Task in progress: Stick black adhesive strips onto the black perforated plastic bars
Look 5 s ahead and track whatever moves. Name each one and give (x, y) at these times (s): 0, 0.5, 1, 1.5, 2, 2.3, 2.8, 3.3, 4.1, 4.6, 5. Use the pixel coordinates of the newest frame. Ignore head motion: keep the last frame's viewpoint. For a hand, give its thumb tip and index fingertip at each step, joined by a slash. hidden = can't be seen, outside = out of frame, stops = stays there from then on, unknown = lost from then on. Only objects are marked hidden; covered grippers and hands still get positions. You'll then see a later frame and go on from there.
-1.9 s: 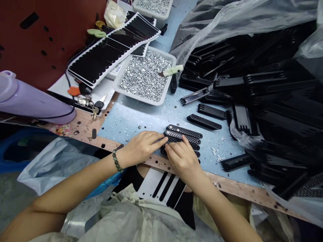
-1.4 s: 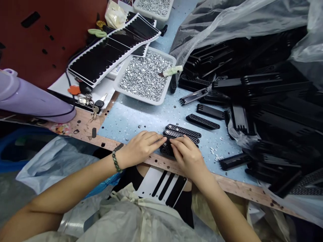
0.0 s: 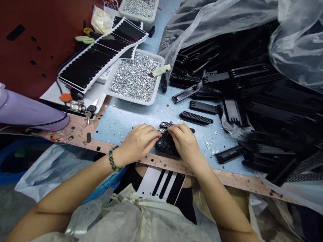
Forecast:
left hand: (157, 138)/(161, 135) (157, 152)/(158, 146) (157, 151)/(158, 147) (158, 151)/(158, 147) (156, 153)/(158, 145) (139, 90)/(139, 79) (145, 82)/(141, 83) (190, 131)/(188, 132) (189, 129)/(188, 132) (190, 128)/(190, 129) (186, 131)/(188, 132)
right hand: (171, 133)/(167, 132) (163, 154)/(158, 151) (162, 155)/(159, 150) (162, 153)/(159, 152) (177, 157)/(170, 148) (211, 145)/(207, 138) (200, 133)/(198, 134) (197, 132)/(194, 133) stops

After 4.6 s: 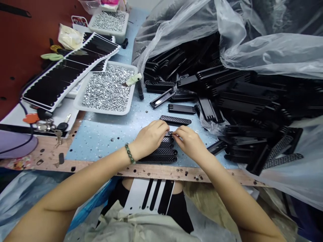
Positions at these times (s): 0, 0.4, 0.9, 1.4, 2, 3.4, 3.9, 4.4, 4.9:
left hand: (166, 132)/(167, 133) (163, 135)/(165, 136) (164, 138)/(166, 137) (170, 148)/(170, 149) (171, 151)/(173, 149) (168, 154)/(168, 139) (168, 154)/(168, 140) (167, 153)/(166, 139) (159, 138)/(161, 136)
right hand: (174, 134)/(173, 136) (175, 135)/(172, 137) (173, 135)/(170, 136) (176, 145)/(170, 141) (181, 140)/(177, 139) (176, 144)/(172, 143) (174, 146)/(170, 143) (175, 154)/(170, 148) (166, 134)/(163, 134)

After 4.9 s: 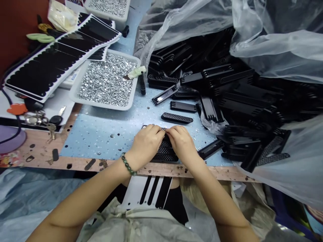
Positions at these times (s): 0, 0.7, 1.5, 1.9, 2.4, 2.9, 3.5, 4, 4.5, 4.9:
left hand: (162, 136)/(163, 134) (173, 152)/(171, 154) (166, 165)/(171, 153) (161, 162)/(170, 155) (165, 163)/(171, 155) (167, 129)/(164, 131) (170, 158)/(170, 137) stops
right hand: (168, 132)/(165, 131) (180, 155)/(177, 152) (178, 152)/(174, 151) (181, 165)/(175, 162) (181, 168)/(174, 161) (179, 161)/(177, 162) (179, 167)/(175, 160) (177, 162)/(175, 163) (176, 163)/(174, 160) (182, 174)/(178, 167)

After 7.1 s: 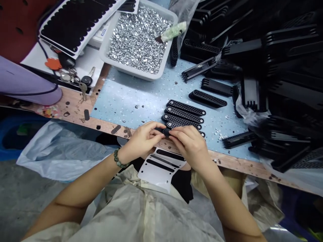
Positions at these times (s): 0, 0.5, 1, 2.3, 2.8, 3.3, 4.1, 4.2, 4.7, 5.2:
black adhesive strip: (171, 134) (175, 133) (178, 135) (181, 140) stops
black adhesive strip: (165, 161) (165, 161) (165, 161) (165, 162) (186, 133) (175, 126) (177, 131) (177, 131) (178, 130) (181, 130)
black perforated plastic bar: (185, 133) (181, 135) (181, 136) (181, 140) stops
left hand: (164, 135)/(166, 128) (168, 131)/(167, 130) (170, 132)/(173, 130) (157, 164)/(158, 167) (157, 137)/(162, 131) (168, 122)/(171, 119) (175, 126)/(175, 125) stops
right hand: (173, 137)/(169, 134) (179, 138)/(179, 132) (189, 138)/(186, 139) (165, 167)/(161, 163) (186, 133)/(185, 130) (175, 123)/(173, 123) (195, 131)/(192, 131) (195, 131)/(191, 131) (194, 132)/(194, 131) (196, 133)/(204, 128)

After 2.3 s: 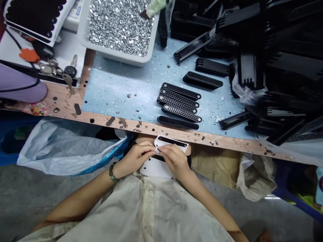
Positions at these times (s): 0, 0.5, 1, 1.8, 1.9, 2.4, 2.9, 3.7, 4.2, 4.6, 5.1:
white backing sheet: (163, 159) (157, 155) (157, 155) (157, 155) (157, 155) (157, 155) (157, 155) (157, 155) (158, 158) (157, 157) (156, 152)
black adhesive strip: (166, 151) (183, 120) (172, 114) (174, 119) (174, 119) (175, 118) (177, 117) (179, 115) stops
black adhesive strip: (163, 159) (163, 159) (163, 159) (163, 159) (163, 159) (163, 159) (163, 159) (163, 159) (157, 155) (167, 155) (187, 110)
left hand: (155, 151)/(157, 154) (152, 124)/(157, 118) (162, 108)/(166, 105) (169, 112)/(170, 112) (169, 112)/(170, 112) (170, 111)/(169, 111) (170, 110)/(169, 110) (170, 111)/(170, 108) (145, 161)/(142, 161) (147, 156)/(150, 162) (148, 107)/(151, 100)
right hand: (164, 153)/(159, 150) (181, 116)/(180, 114) (169, 109)/(168, 109) (190, 115)/(187, 115) (190, 115)/(186, 115) (189, 116)/(189, 115) (192, 117)/(199, 111) (201, 122)/(196, 122) (164, 162)/(160, 159) (166, 157)/(159, 154) (186, 108)/(182, 100)

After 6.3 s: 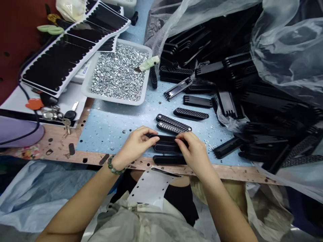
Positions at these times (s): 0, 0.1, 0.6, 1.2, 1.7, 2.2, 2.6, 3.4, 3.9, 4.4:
white backing sheet: (152, 187) (152, 187) (152, 187) (152, 187) (152, 187) (152, 187) (152, 187) (156, 191) (159, 208) (163, 194)
black adhesive strip: (166, 138) (167, 139) (167, 140) (173, 138) (174, 139) (173, 142) (175, 142) (169, 151) stops
black adhesive strip: (166, 172) (166, 172) (166, 172) (166, 172) (166, 172) (166, 172) (166, 172) (161, 170) (239, 175) (225, 172)
black perforated plastic bar: (168, 141) (169, 141) (168, 142) (173, 141) (174, 141) (172, 144) (174, 144) (169, 152) stops
left hand: (158, 137)/(158, 135) (159, 137)/(157, 136) (158, 138)/(158, 137) (168, 149)/(167, 136) (173, 165)/(174, 141) (171, 168)/(175, 144) (170, 165)/(175, 144) (154, 186)/(157, 184) (153, 193)/(152, 171) (188, 164)/(193, 143)
right hand: (179, 140)/(178, 141) (179, 140)/(178, 141) (179, 139)/(179, 139) (181, 139)/(182, 137) (182, 136)/(187, 136) (193, 147)/(189, 141) (183, 142)/(182, 140) (165, 191)/(160, 180) (251, 181)/(244, 170) (235, 179)/(225, 163)

